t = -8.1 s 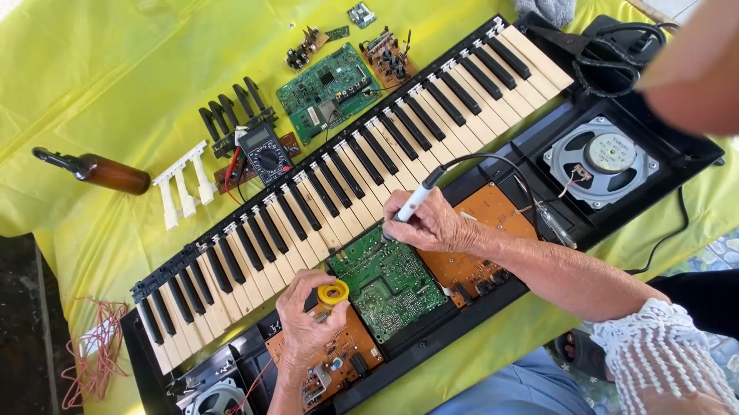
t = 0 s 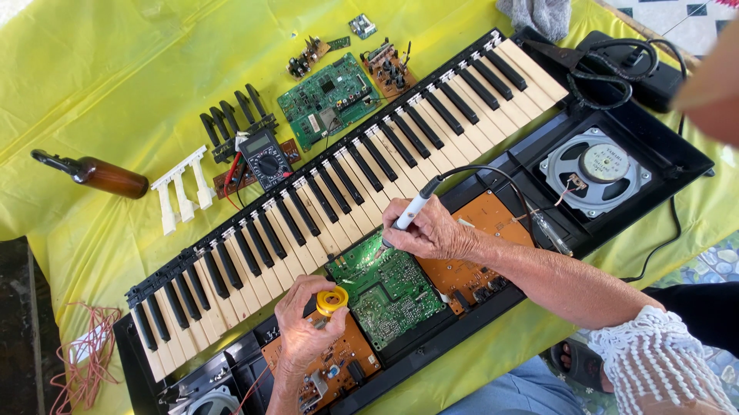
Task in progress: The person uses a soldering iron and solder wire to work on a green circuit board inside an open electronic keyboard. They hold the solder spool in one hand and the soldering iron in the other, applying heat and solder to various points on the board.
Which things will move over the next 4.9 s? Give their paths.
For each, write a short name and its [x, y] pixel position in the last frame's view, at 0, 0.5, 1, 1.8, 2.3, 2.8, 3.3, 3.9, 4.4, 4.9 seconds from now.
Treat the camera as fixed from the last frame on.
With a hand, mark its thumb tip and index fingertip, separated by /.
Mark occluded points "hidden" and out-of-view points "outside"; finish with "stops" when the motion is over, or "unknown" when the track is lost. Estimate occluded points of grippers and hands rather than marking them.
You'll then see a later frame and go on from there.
white and grey soldering iron: hidden hidden [402, 160] [401, 161] [400, 162] [392, 177] [396, 173] [392, 175] stops

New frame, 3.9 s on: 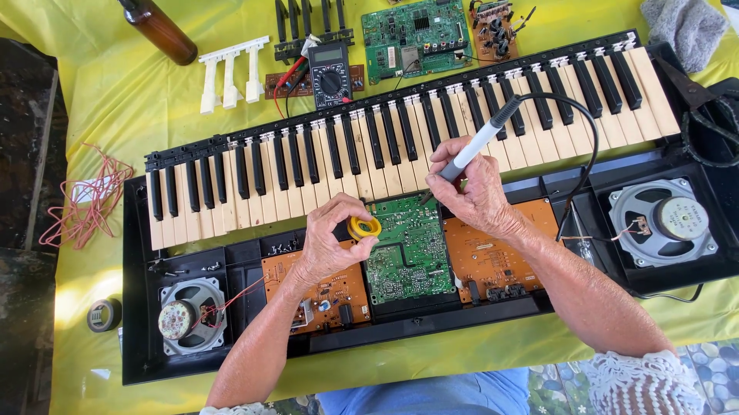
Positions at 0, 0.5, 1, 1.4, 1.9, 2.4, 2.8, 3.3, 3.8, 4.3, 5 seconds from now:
white and grey soldering iron: [473, 148] [470, 150] [473, 150] [477, 149] [477, 143] [473, 150] [473, 159] [465, 161] [466, 161] [465, 172] [468, 165]
yellow solder wire spool: [364, 227] [364, 227] [365, 228] [364, 230] [359, 228] [354, 228] [351, 225] [344, 224] [340, 224] [332, 222] [343, 215]
left hand: [376, 234]/[370, 221] [377, 233]/[370, 220] [377, 234]/[370, 221] [377, 234]/[371, 221] [376, 235]/[367, 222] [368, 236]/[358, 224] [362, 233]/[356, 220] [356, 235]/[351, 220] [352, 232]/[347, 218] [352, 230]/[343, 215] [358, 227]/[349, 210]
right hand: [432, 172]/[438, 158] [431, 174]/[436, 161] [431, 174]/[436, 162] [436, 170]/[442, 158] [426, 169]/[438, 155] [429, 165]/[441, 155] [420, 183]/[434, 170] [413, 188]/[426, 173] [417, 181]/[426, 171] [426, 183]/[437, 174] [441, 161]/[447, 152]

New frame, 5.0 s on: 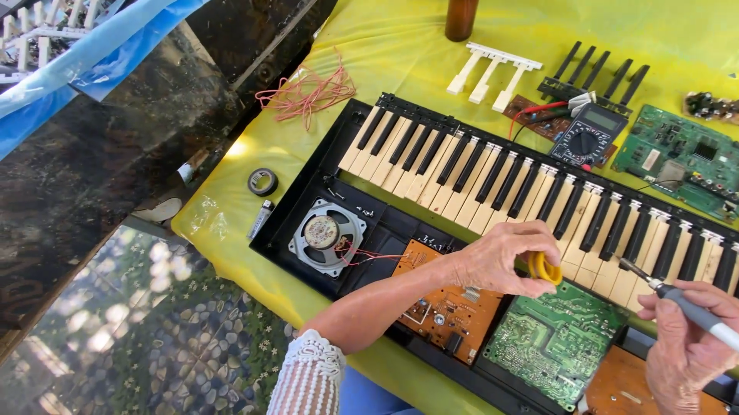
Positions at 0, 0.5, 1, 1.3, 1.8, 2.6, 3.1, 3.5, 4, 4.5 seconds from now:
white and grey soldering iron: [710, 323] [707, 337] [665, 369] [659, 365] [656, 372] outside outside outside outside outside
yellow solder wire spool: [545, 270] [560, 270] [564, 284] [562, 282] [567, 280] [555, 257] [548, 236] [552, 235] [552, 246] [554, 250]
left hand: [551, 289]/[556, 270] [553, 276]/[566, 270] [560, 289]/[569, 281] [560, 290]/[570, 279] [565, 280]/[573, 280] [556, 261]/[562, 251] [550, 244]/[552, 229] [551, 249]/[558, 231] [551, 256]/[564, 240] [551, 254]/[563, 241]
right hand: [675, 295]/[691, 293] [635, 324]/[646, 303] [614, 319]/[628, 314] [626, 318]/[640, 315] [640, 321]/[654, 322] outside/[732, 323] [679, 321]/[689, 295] outside outside outside

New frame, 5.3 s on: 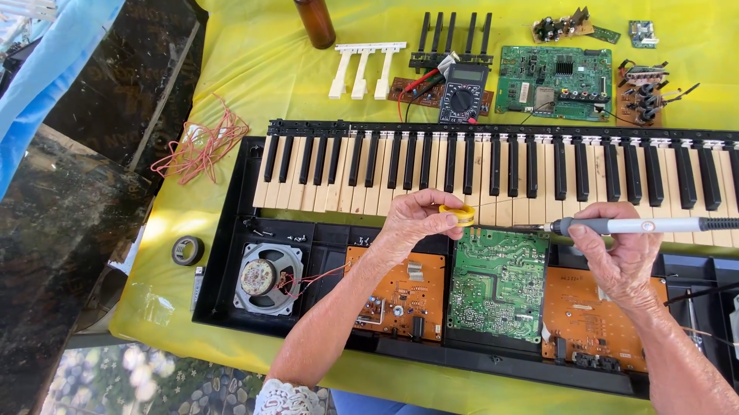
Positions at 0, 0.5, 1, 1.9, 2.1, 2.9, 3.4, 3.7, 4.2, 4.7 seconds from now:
white and grey soldering iron: [624, 226] [610, 229] [611, 224] [609, 222] [609, 223] [608, 225] [614, 223] [617, 224] [621, 232] [621, 221]
right hand: [575, 225]/[582, 217] [561, 229]/[570, 218] [560, 226]/[571, 215] [561, 225]/[571, 214] [561, 225]/[573, 214] [563, 227]/[573, 212] [566, 224]/[577, 213] [568, 224]/[578, 214] [571, 227]/[580, 218] [579, 225]/[590, 214]

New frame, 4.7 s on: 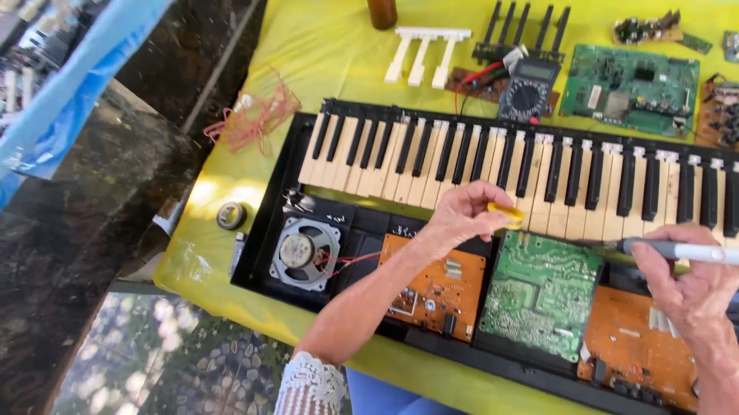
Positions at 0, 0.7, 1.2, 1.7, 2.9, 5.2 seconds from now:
white and grey soldering iron: [688, 251] [732, 266] [693, 274] [673, 272] [652, 271] hidden
yellow solder wire spool: [506, 216] [499, 226] [495, 235] [495, 235] [480, 226] [485, 233]
left hand: [506, 222]/[510, 210] [491, 234]/[500, 221] [500, 249]/[507, 230] [500, 252]/[505, 232] [484, 238]/[493, 220] [488, 240]/[491, 232]
right hand: [638, 249]/[653, 239] [664, 246]/[674, 236] [616, 255]/[630, 251] [608, 259]/[619, 254] [590, 261]/[604, 249] unknown

